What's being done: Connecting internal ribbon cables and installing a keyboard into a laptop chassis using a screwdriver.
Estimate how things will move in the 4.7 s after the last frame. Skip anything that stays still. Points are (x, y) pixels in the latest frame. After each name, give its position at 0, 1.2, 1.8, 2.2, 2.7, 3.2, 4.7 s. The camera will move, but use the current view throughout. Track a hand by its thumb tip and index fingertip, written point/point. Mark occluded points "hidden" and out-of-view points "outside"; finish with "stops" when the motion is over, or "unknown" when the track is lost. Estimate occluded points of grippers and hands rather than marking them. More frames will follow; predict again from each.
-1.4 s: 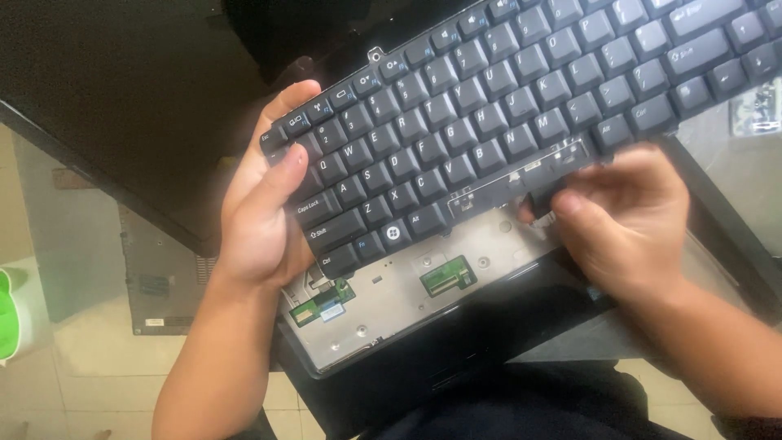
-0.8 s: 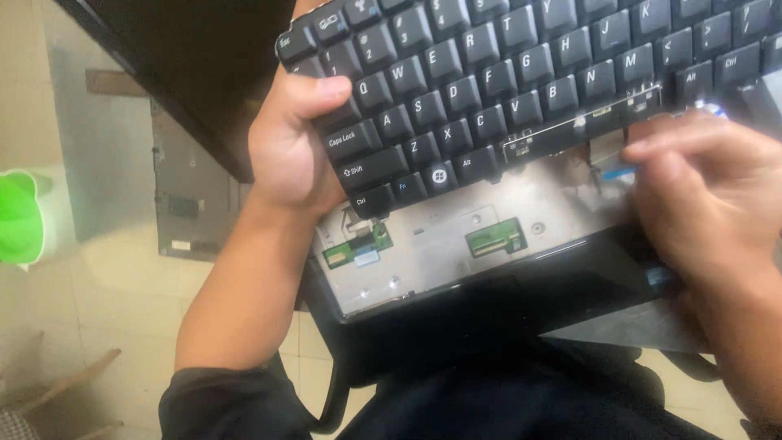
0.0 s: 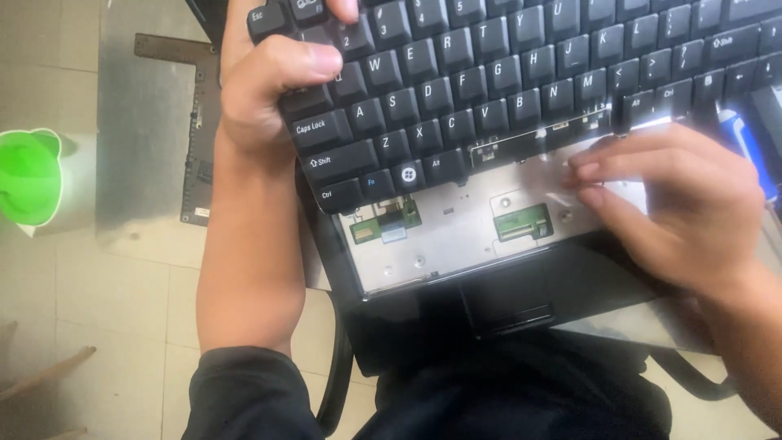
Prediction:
black laptop keyboard: (538, 61) (534, 87) (526, 65) (532, 53) (536, 72) (512, 90) (467, 108)
left hand: (326, 62)/(342, 19) (409, 93)/outside (463, 196)/outside (434, 169)/(578, 67) (557, 191)/(580, 179) (551, 190)/(587, 179) (553, 187)/(563, 170)
right hand: (585, 187)/(592, 179) outside (741, 64)/(763, 16) (702, 89)/(748, 20) (692, 107)/(748, 34) (581, 222)/(604, 222) (545, 227)/(556, 218)

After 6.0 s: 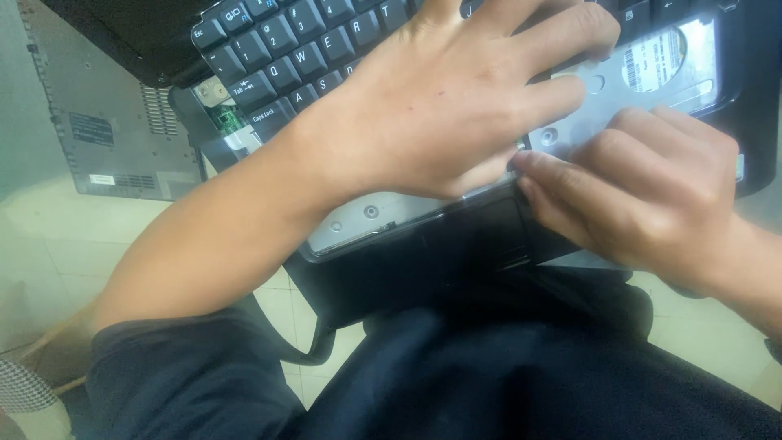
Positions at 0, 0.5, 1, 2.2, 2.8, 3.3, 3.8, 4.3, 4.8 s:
black laptop keyboard: (446, 18) (435, 18) (435, 8) (442, 13) (442, 13) (447, 13) (449, 15) (451, 14) (460, 2)
left hand: (525, 133)/(554, 87) (517, 116)/(549, 82) (514, 120)/(546, 82) (513, 108)/(551, 83) (513, 115)/(548, 85) (514, 118)/(552, 84) (513, 127)/(555, 85) (525, 133)/(561, 77) (523, 97)/(574, 77)

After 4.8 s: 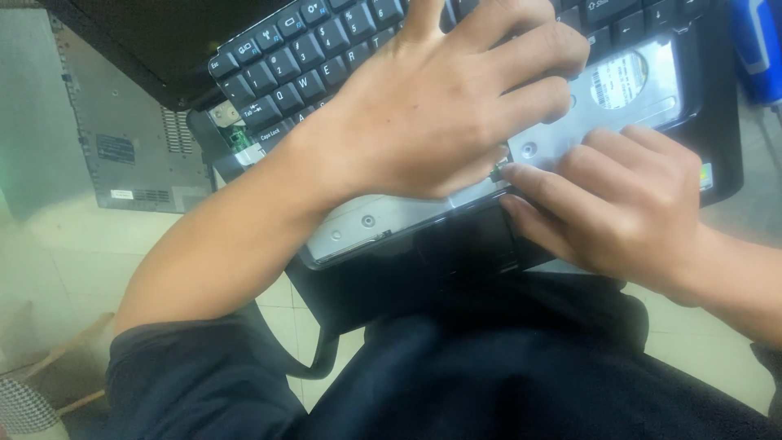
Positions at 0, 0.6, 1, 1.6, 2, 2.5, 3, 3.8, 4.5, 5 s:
black laptop keyboard: (440, 37) (472, 26) (497, 17) (447, 30) (445, 15) (482, 14) (486, 25) (479, 22) (463, 21) outside
left hand: (499, 115)/(540, 98) (562, 69)/(555, 98) (555, 48)/(561, 78) (514, 70)/(548, 90) (527, 43)/(549, 42) (497, 114)/outside (498, 97)/outside (505, 95)/outside (515, 21)/(564, 38) (555, 126)/(573, 136)
right hand: (500, 192)/(518, 171) (506, 181)/(517, 166) (488, 194)/(498, 163) (478, 205)/(493, 168) (477, 207)/(488, 160) (492, 204)/(498, 173) (493, 209)/(500, 178) (660, 38)/outside (576, 38)/(603, 19) outside

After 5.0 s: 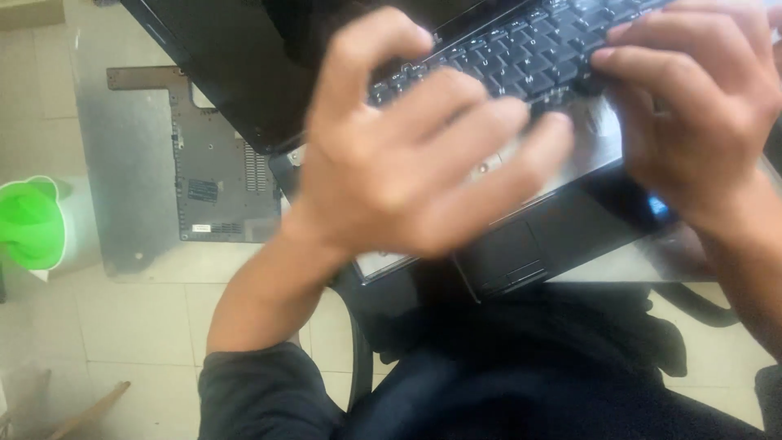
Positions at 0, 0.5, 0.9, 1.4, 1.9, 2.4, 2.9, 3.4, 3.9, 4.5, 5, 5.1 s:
black laptop keyboard: (507, 67) (490, 70) (511, 86) (527, 186) (538, 122) (556, 109) (470, 93) (443, 133) (453, 145) stops
left hand: (535, 113)/(547, 126) (403, 161)/(395, 124) (367, 236)/(367, 244) (428, 289)/(430, 312) (447, 360)/(443, 304) (379, 205)/(321, 133) (334, 204)/(312, 173) (331, 218)/(325, 215) (338, 225)/(328, 227) stops
right hand: (605, 51)/(603, 61) (630, 35)/(632, 31) (666, 151)/(692, 128) unknown

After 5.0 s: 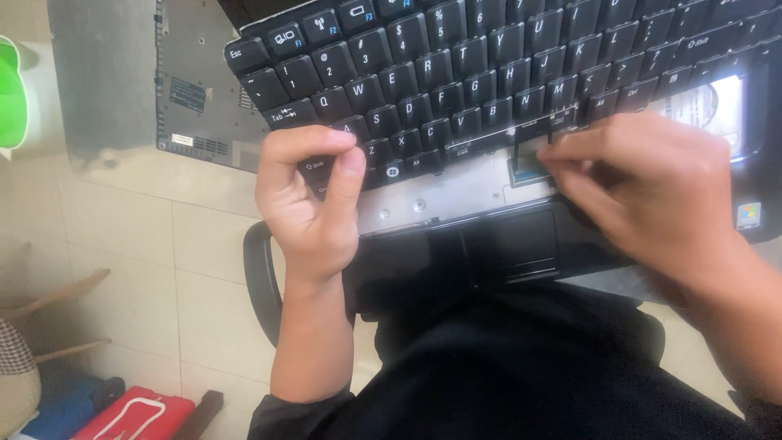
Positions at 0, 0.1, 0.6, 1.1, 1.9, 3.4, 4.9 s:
black laptop keyboard: (516, 76) (514, 75) (513, 74) (512, 80) (511, 79) (510, 83) (499, 79)
left hand: (350, 150)/(341, 144) (351, 150)/(341, 144) (351, 150)/(344, 148) (351, 156)/(341, 158) (351, 156)/(340, 155) (350, 160)/(341, 163) (332, 164)/(315, 144)
right hand: (538, 161)/(551, 159) (540, 160)/(551, 160) (546, 165)/(549, 162) (549, 173)/(545, 170) (549, 183)/(552, 165) (548, 187)/(552, 175) (754, 33)/(732, 4)

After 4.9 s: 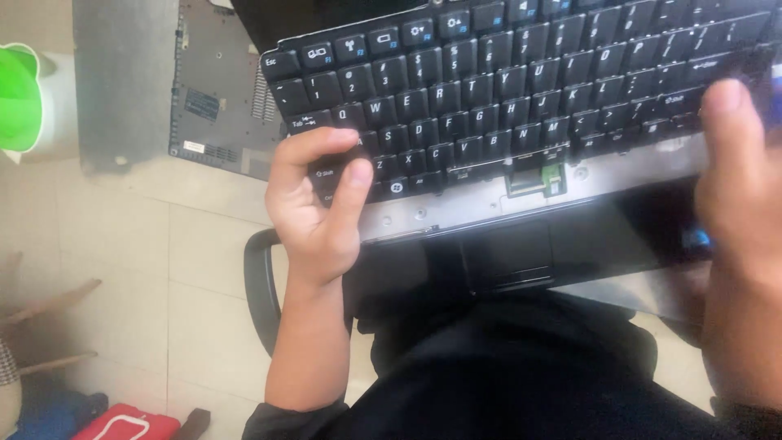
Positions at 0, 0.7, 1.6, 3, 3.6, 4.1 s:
black laptop keyboard: (516, 100) (536, 138) (533, 178) (515, 180) (505, 190) (508, 178)
left hand: (359, 162)/(346, 141) (372, 183)/(277, 104) (408, 226)/(339, 149) (483, 269)/(423, 161) (424, 212)/(430, 186) (453, 311)/(423, 165)
right hand: (732, 80)/(712, 60) (718, 109)/(760, 86) unknown

